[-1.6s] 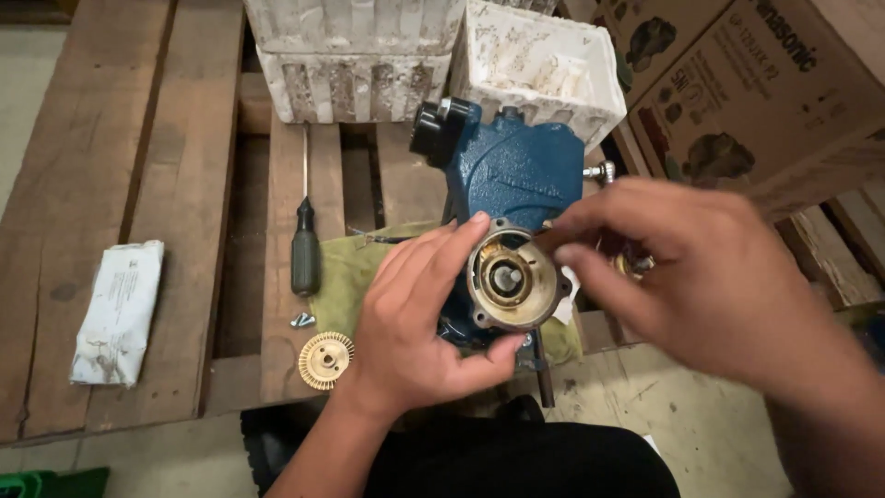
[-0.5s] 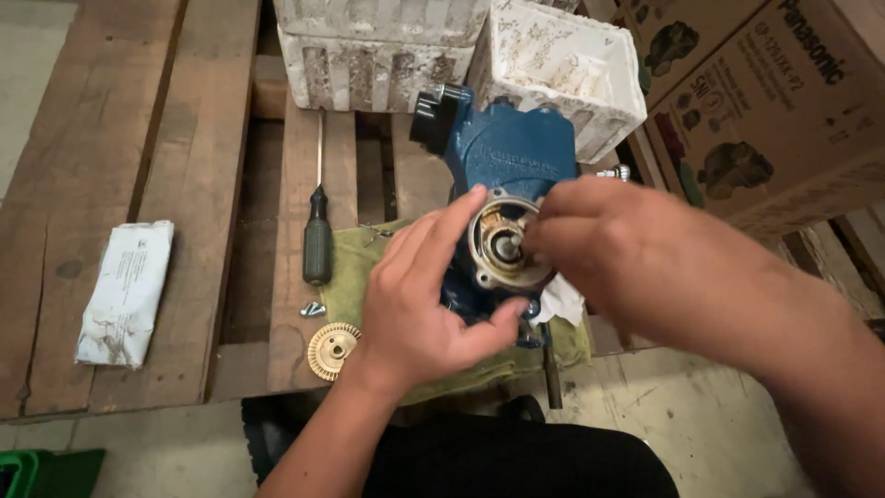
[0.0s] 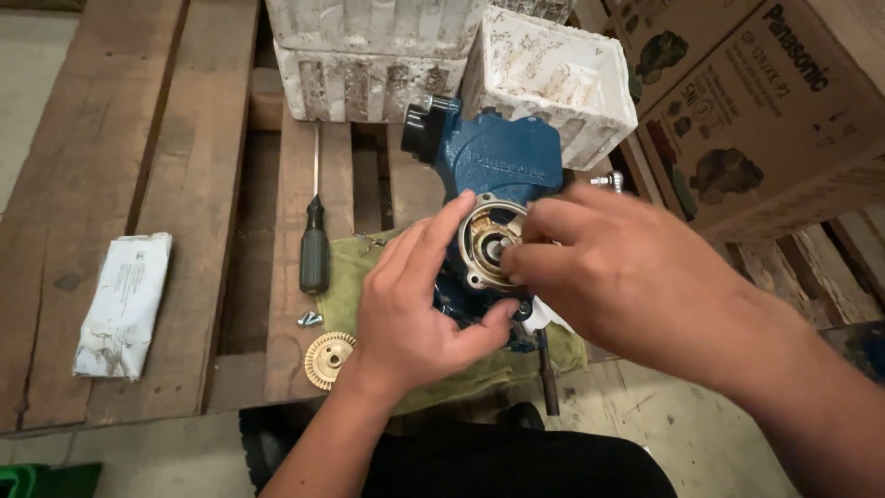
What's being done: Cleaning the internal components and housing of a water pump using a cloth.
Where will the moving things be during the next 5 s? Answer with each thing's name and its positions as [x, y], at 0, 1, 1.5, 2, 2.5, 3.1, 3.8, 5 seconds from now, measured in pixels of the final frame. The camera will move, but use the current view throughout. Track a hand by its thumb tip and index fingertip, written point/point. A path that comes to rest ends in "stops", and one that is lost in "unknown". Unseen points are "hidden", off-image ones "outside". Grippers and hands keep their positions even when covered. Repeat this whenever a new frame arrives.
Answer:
blue Panasonic water pump: [495, 191] [538, 233] [529, 231] [555, 167] [455, 203] [471, 248] [469, 251] [470, 204]
small brown sandpaper piece: hidden [622, 171] [660, 163] [718, 150] hidden hidden hidden [590, 247]
left hand: [509, 302]/[470, 200] [539, 375]/[501, 275] [543, 390]/[502, 284] [459, 286]/[465, 233] [413, 230]/[406, 202] [455, 338]/[444, 286] [448, 365]/[446, 341] [418, 222]/[426, 212]
right hand: [530, 275]/[516, 274] [639, 168]/[620, 157] [599, 154]/[555, 168] [700, 149]/[642, 128] [542, 228]/[513, 205] [554, 139]/[510, 163] [551, 153]/[538, 169] [567, 240]/[548, 243]

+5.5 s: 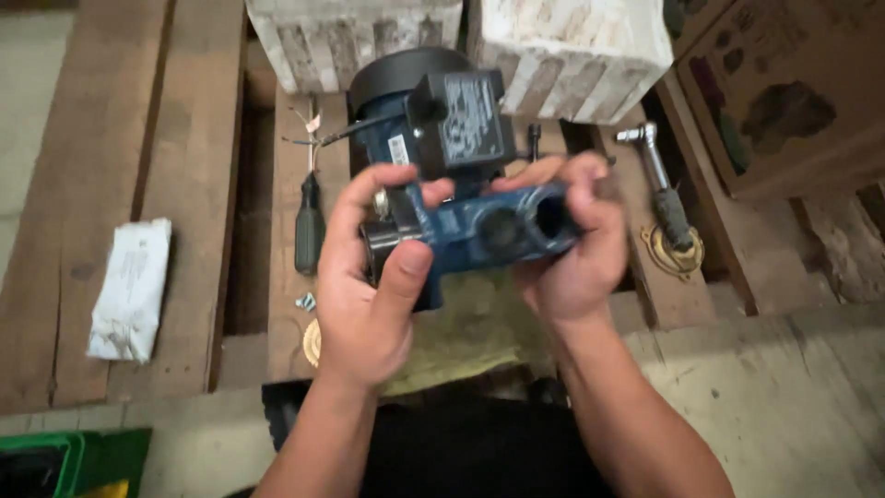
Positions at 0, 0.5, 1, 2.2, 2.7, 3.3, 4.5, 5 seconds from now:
blue Panasonic water pump: [442, 180] [455, 204] [461, 209] [459, 197] [452, 183] [488, 145] [462, 152] [446, 126]
small brown sandpaper piece: [604, 187] hidden hidden hidden hidden [500, 250] [511, 242] [512, 176]
left hand: [417, 248]/[408, 178] [359, 204]/[397, 166] [362, 220]/[391, 175] [433, 288]/[384, 157] [442, 248]/[357, 149] [453, 145]/[354, 48] [423, 185]/[347, 122] [496, 278]/[380, 107]
right hand: [577, 195]/[567, 189] [600, 179]/[567, 200] [690, 168]/[642, 211] [485, 289]/[510, 272] [484, 272]/[497, 271] [511, 250]/[502, 234] [539, 247]/[531, 223] [532, 173]/[520, 150]

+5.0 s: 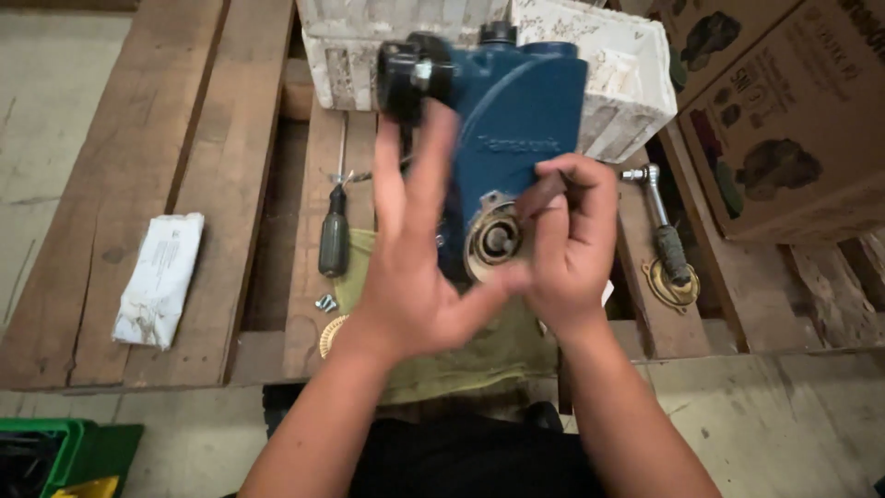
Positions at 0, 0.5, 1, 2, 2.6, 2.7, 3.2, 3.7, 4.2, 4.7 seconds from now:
blue Panasonic water pump: [498, 145] [484, 153] [482, 146] [484, 145] [478, 140] [478, 141] [489, 147] [469, 138] [459, 139] [459, 137]
small brown sandpaper piece: [539, 196] [521, 197] [542, 247] [580, 253] [598, 261] [593, 251] [541, 264] [460, 244] hidden hidden
left hand: [528, 282]/[444, 124] [514, 288]/[480, 177] [515, 286]/[479, 182] [518, 287]/[480, 182] [513, 284]/[473, 181] [512, 290]/[474, 180] [521, 298]/[486, 189] [480, 270]/[477, 184] [477, 272]/[468, 183] [468, 268]/[464, 183]
right hand: [558, 194]/[547, 174] [544, 204]/[559, 181] [530, 291]/[565, 215] [564, 256]/[606, 206] [594, 263]/[606, 247] [601, 278]/[599, 228] [554, 272]/[550, 261] [465, 252]/[466, 254] [452, 260]/[451, 244] [449, 265]/[441, 263]

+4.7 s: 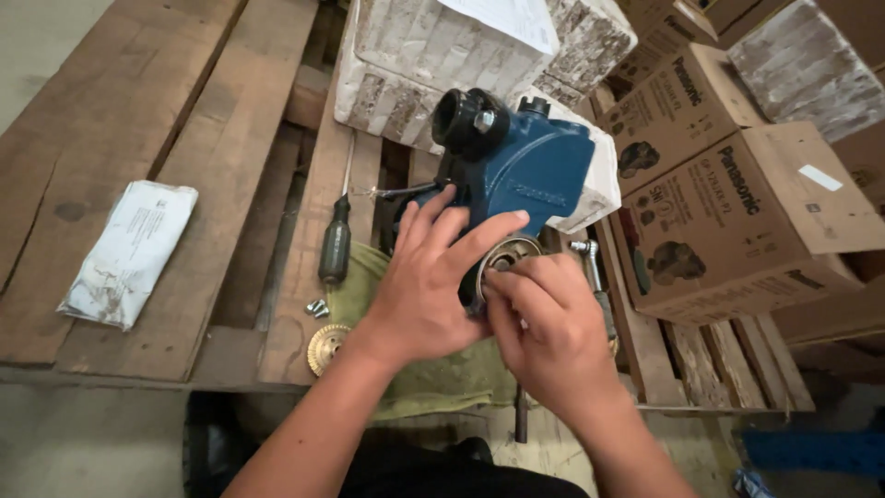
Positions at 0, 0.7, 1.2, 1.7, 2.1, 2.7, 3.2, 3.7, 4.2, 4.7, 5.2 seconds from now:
left hand: [495, 292]/[519, 221] [519, 314]/[524, 220] [521, 314]/[526, 228] [505, 303]/[518, 218] [500, 304]/[524, 225] [506, 305]/[518, 220] [510, 306]/[526, 223] [510, 311]/[521, 224] [506, 310]/[529, 232] [513, 302]/[525, 221] [521, 309]/[524, 229]
right hand: [495, 285]/[492, 282] [539, 266]/[535, 257] [533, 269]/[506, 260] [494, 275]/[501, 256] [503, 288]/[498, 269] [499, 281]/[492, 267] [516, 276]/[504, 264] [499, 277]/[493, 271] [508, 282]/[501, 273] [513, 261]/[503, 259] [492, 295]/[490, 283]

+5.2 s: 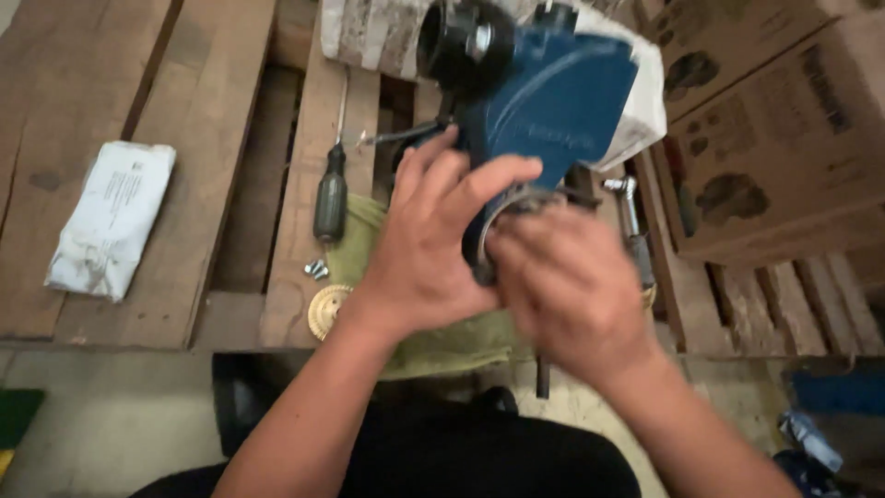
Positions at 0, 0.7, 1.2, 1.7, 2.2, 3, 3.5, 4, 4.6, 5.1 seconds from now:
small brown sandpaper piece: hidden hidden [598, 214] [574, 204] [639, 235] [485, 312] stops
white cleaning cloth: [560, 281] [560, 281] [560, 281] [560, 281] [560, 281] [554, 271] [501, 294] [519, 267] [526, 259] [519, 242]
left hand: [531, 270]/[529, 174] [525, 257]/[530, 165] [536, 269]/[529, 169] [523, 272]/[523, 165] [526, 275]/[530, 169] [518, 270]/[518, 162] [499, 223]/[538, 176] [540, 283]/[532, 177] [486, 250]/[532, 182] [485, 240]/[518, 174]
right hand: [492, 257]/[489, 244] [519, 212]/[508, 207] [619, 214]/[612, 200] [584, 219]/[577, 208] [646, 251]/[648, 248] [544, 272]/[557, 263] [509, 226]/[515, 218] [535, 272]/[518, 261] [503, 259]/[496, 229] [486, 266]/[481, 230]

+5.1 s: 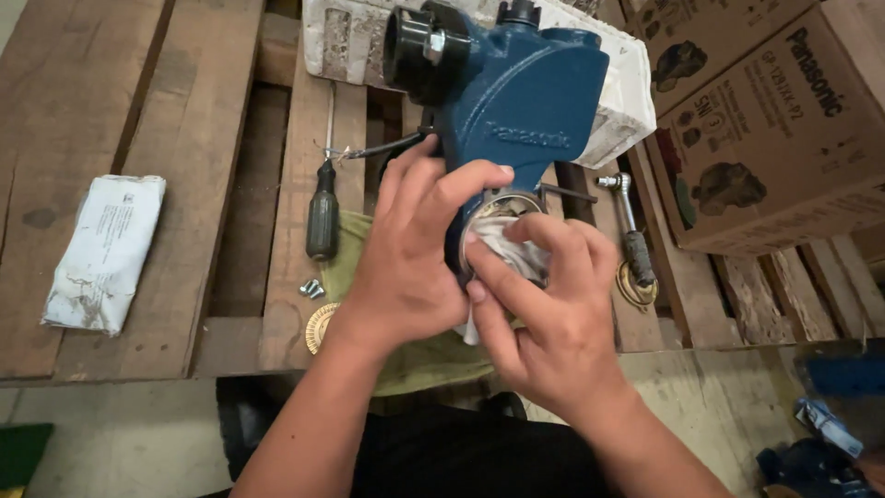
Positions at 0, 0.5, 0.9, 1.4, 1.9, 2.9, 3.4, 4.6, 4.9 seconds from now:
blue Panasonic water pump: [512, 127] [515, 130] [508, 124] [522, 138] [528, 138] [521, 125] [512, 115] [523, 124] [511, 117]
small brown sandpaper piece: [480, 325] [480, 325] [480, 325] [480, 325] [480, 325] [480, 325] [480, 325] [583, 239] [530, 207]
white cleaning cloth: [506, 256] [530, 256] [531, 246] [518, 263] [522, 263] [559, 249] [534, 290] [531, 301] [531, 301]
left hand: [474, 253]/[502, 186] [512, 275]/[506, 184] [515, 281]/[496, 173] [511, 283]/[510, 188] [512, 284]/[517, 186] [516, 277]/[505, 166] [507, 267]/[495, 156] [511, 276]/[507, 169] [507, 278]/[500, 163]
right hand: [477, 280]/[470, 244] [527, 268]/[525, 250] [557, 243]/[554, 221] [510, 288]/[519, 271] [525, 284]/[529, 266] [588, 212]/[595, 213] [538, 290]/[542, 270] [582, 247]/[596, 201] [536, 213]/[540, 201]

